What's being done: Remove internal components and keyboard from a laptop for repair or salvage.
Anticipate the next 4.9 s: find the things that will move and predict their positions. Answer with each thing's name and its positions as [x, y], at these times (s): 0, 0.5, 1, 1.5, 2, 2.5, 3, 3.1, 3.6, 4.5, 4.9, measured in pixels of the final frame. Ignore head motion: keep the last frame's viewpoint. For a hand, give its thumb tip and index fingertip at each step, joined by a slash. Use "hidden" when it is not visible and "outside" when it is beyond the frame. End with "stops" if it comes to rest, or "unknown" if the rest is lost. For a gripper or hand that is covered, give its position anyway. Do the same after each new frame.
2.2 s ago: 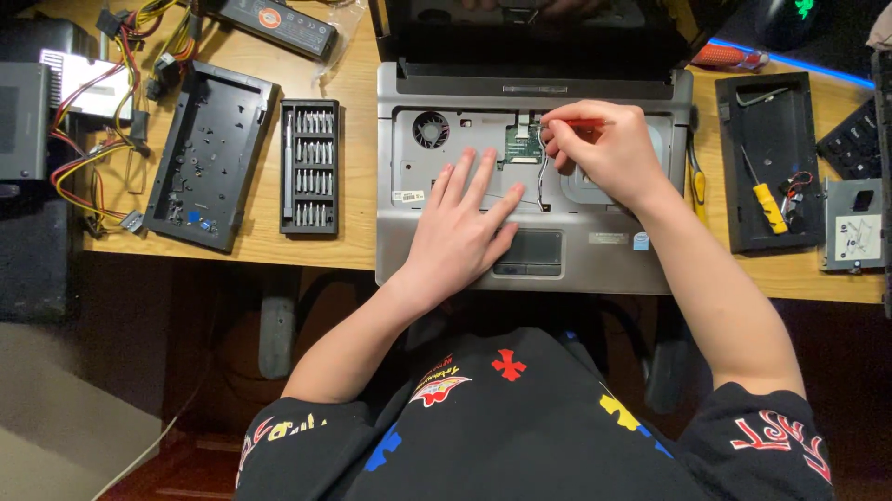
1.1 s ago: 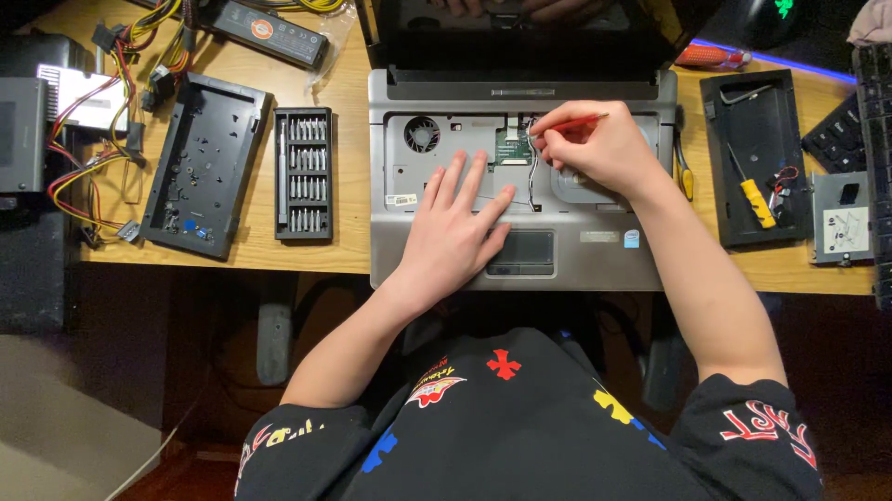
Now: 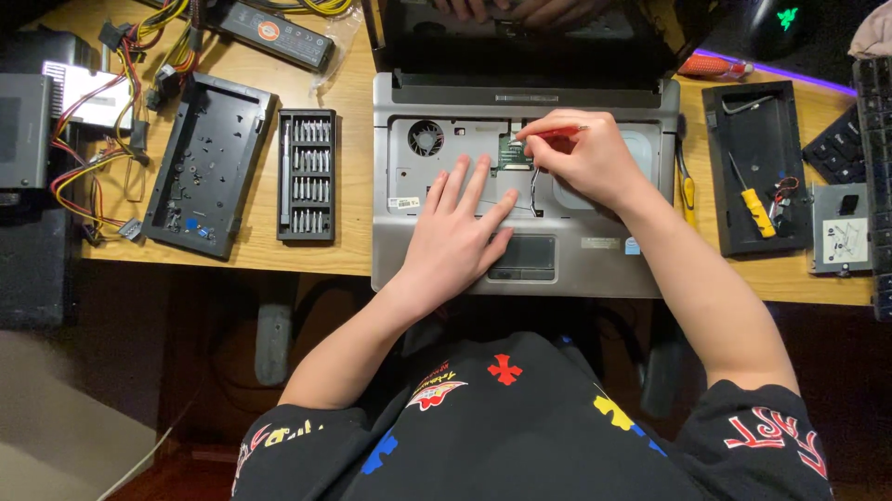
red-handled tweezers: [559, 132] [594, 102] [627, 89] outside outside [753, 134] stops
long gray laptop hinge cover strip: [525, 97] [517, 92] [517, 85] outside outside outside stops
gray precision screwdriver handle: [284, 173] [284, 173] [284, 173] [284, 173] [284, 173] [284, 173] [280, 144] [271, 131] [360, 179] [515, 263] [541, 265]
left hand: [506, 230]/[511, 191] [468, 125]/[476, 85] [465, 106]/[481, 56] [554, 284]/[571, 235] [572, 291]/[602, 246] [544, 308]/[563, 276] [267, 162]/[263, 152] [268, 150]/[263, 139] [275, 117]/[258, 121] [502, 270]/[502, 264] [483, 257]/[475, 253]
right hand: [531, 142]/[519, 138] [573, 114]/[572, 92] [586, 121]/[602, 65] outside outside [863, 171]/[849, 142] [659, 198]/[652, 186] [615, 196]/[608, 185] [569, 205]/[561, 190] [546, 270]/[531, 260] [559, 281]/[547, 273]

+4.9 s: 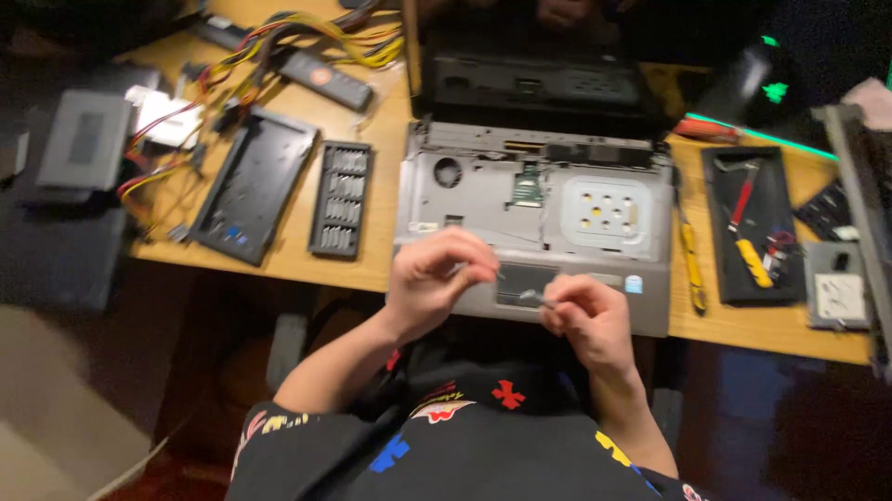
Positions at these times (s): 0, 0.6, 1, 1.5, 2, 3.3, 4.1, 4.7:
gray precision screwdriver handle: [544, 298] [570, 261] [566, 262] [565, 266] [561, 266] [551, 262] [552, 274] [552, 275]
small metal screwdriver bit: hidden hidden hidden hidden hidden [346, 171] [517, 268] [519, 270]
left hand: [492, 274]/[485, 270] [337, 217]/[333, 210] [353, 227]/[346, 218] [354, 216]/[341, 193] [333, 177]/[332, 160] [345, 180]/[340, 173] [508, 271]/[514, 254] [511, 281]/[513, 268]
right hand: [560, 307]/[549, 302] [578, 271]/[574, 266] [572, 270]/[571, 267] [572, 271]/[572, 264] [566, 273]/[566, 266] [563, 272]/[559, 265] [564, 290]/[565, 276] [564, 290]/[564, 276]

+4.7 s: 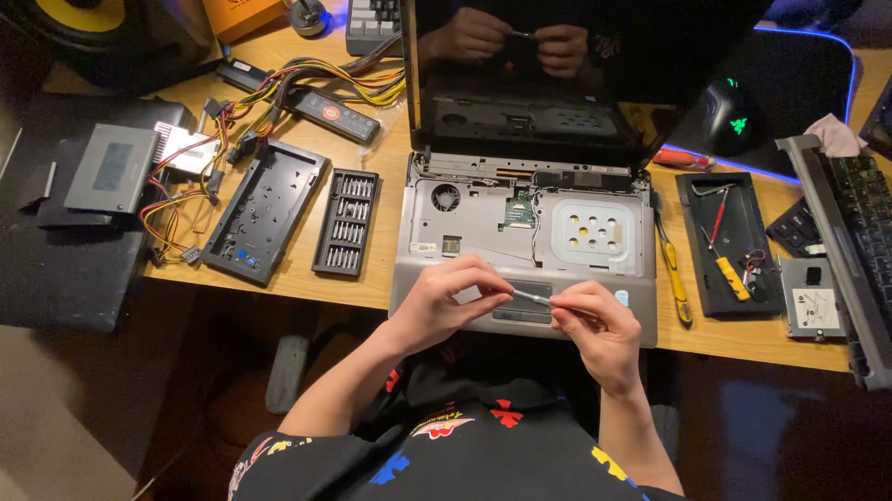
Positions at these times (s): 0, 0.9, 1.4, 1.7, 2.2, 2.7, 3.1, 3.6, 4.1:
small metal screwdriver bit: [511, 291] [516, 304] stops
left hand: [505, 302]/[506, 288] [506, 316]/[514, 302] [510, 321]/[516, 302] [504, 317]/[505, 303] stops

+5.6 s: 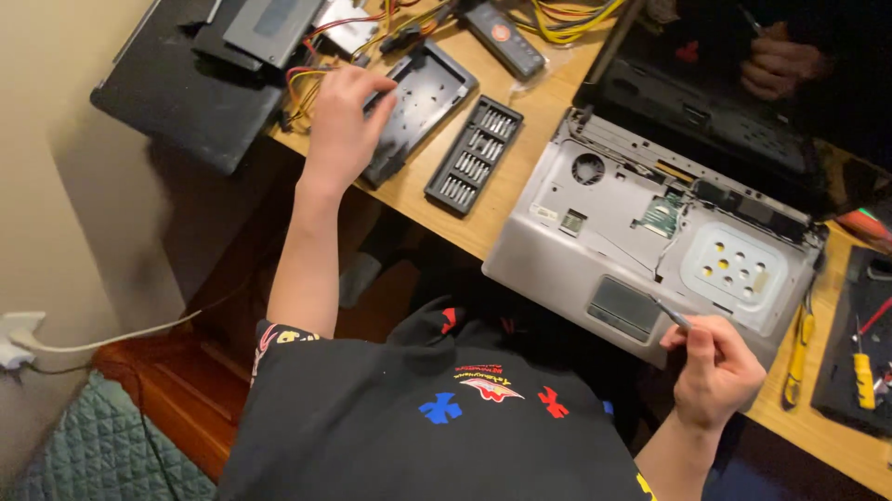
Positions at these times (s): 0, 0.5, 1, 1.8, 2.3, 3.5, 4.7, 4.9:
small metal screwdriver bit: [654, 299] [647, 284] [643, 284] [645, 288] [650, 284] [651, 283] [635, 298] [635, 299]
left hand: [391, 93]/[387, 90] [424, 104]/[423, 99] [431, 108]/[423, 102] [373, 86]/[376, 77] [361, 117]/[363, 108] [373, 131]/[369, 128] [579, 220]/[593, 200] [578, 223]/[589, 218]
right hand: [695, 324]/[686, 323] [681, 321]/[684, 315] [679, 322]/[685, 314] [682, 324]/[684, 319] [685, 319]/[686, 317] [686, 319]/[689, 315] [676, 333]/[681, 323] [677, 335]/[682, 325]

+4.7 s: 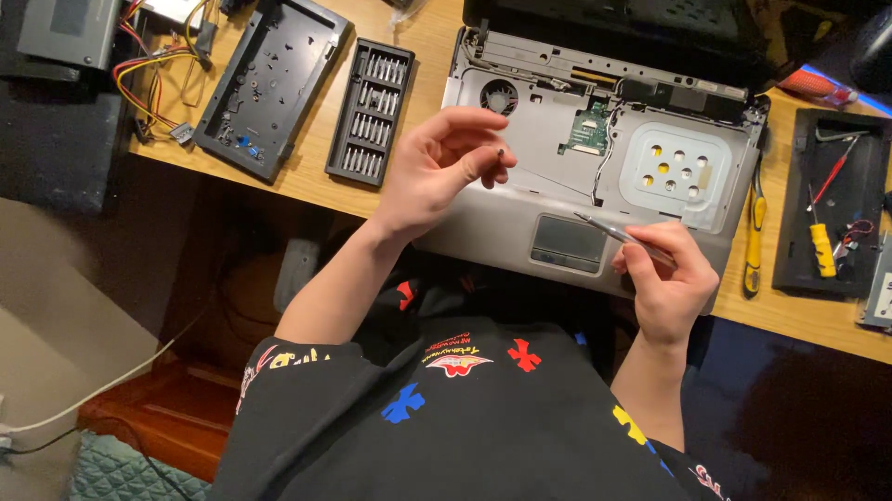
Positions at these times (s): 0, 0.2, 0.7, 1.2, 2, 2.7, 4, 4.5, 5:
gray precision screwdriver handle: [623, 237] [623, 240] [603, 230] [614, 226] [613, 228] [618, 232] [650, 271] [656, 275] [671, 269]
small metal screwdriver bit: [580, 216] [580, 217] [559, 211] [570, 204] [568, 207] [576, 207] hidden hidden [639, 260]
tiny black screw: [500, 152] [502, 154] [555, 208] [567, 202] [568, 205] [576, 206] hidden hidden hidden
left hand: [492, 153]/[502, 123] [493, 156]/[503, 146] [537, 212]/[551, 202] [554, 204]/[563, 198] [555, 205]/[563, 202] [564, 212]/[572, 203] [617, 276]/[626, 259] [623, 276]/[637, 258] [626, 267]/[649, 225]
right hand: [628, 243]/[632, 231] [629, 245]/[633, 232] [615, 238]/[617, 229] [619, 236]/[620, 222] [617, 237]/[619, 223] [617, 242]/[626, 231] [665, 280]/[654, 263] [674, 288]/[665, 270] [700, 283]/[691, 268]

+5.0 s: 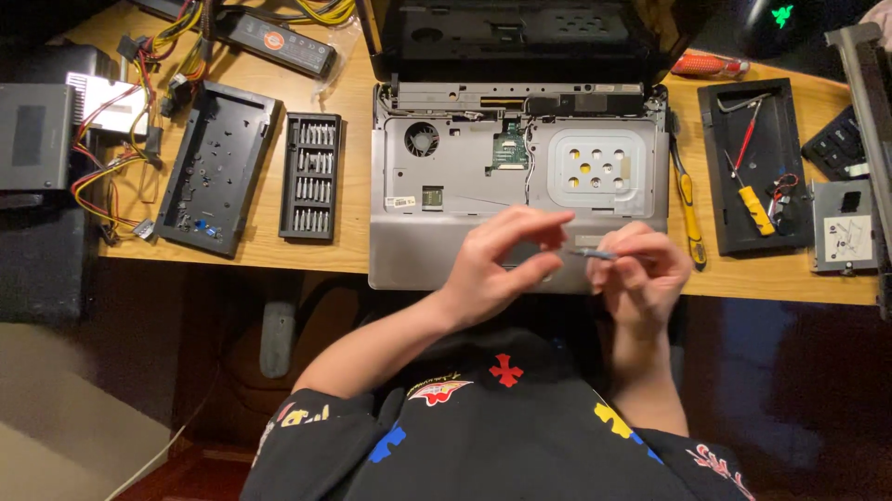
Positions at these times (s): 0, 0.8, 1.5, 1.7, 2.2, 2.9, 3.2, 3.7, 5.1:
gray precision screwdriver handle: [602, 255] [580, 107] [567, 101] [556, 101] [533, 110] [533, 94] [535, 92] [536, 94] hidden
small metal screwdriver bit: [573, 252] [543, 121] [539, 118] [534, 116] hidden hidden hidden hidden hidden
left hand: [557, 262]/[565, 220] [571, 209]/[543, 146] [575, 210]/[544, 149] [576, 208]/[545, 147] [577, 205]/[550, 145] [579, 199]/[550, 142] [579, 197]/[550, 139] [579, 197]/[550, 138] [575, 188]/[543, 127]
right hand: [628, 262]/[621, 249] [584, 104]/[591, 98] [565, 103]/[575, 98] [558, 105]/[558, 93] [537, 100]/[565, 88] [546, 96]/[570, 81] [544, 94]/[566, 81] [545, 100]/[567, 82] [553, 89]/[568, 71]

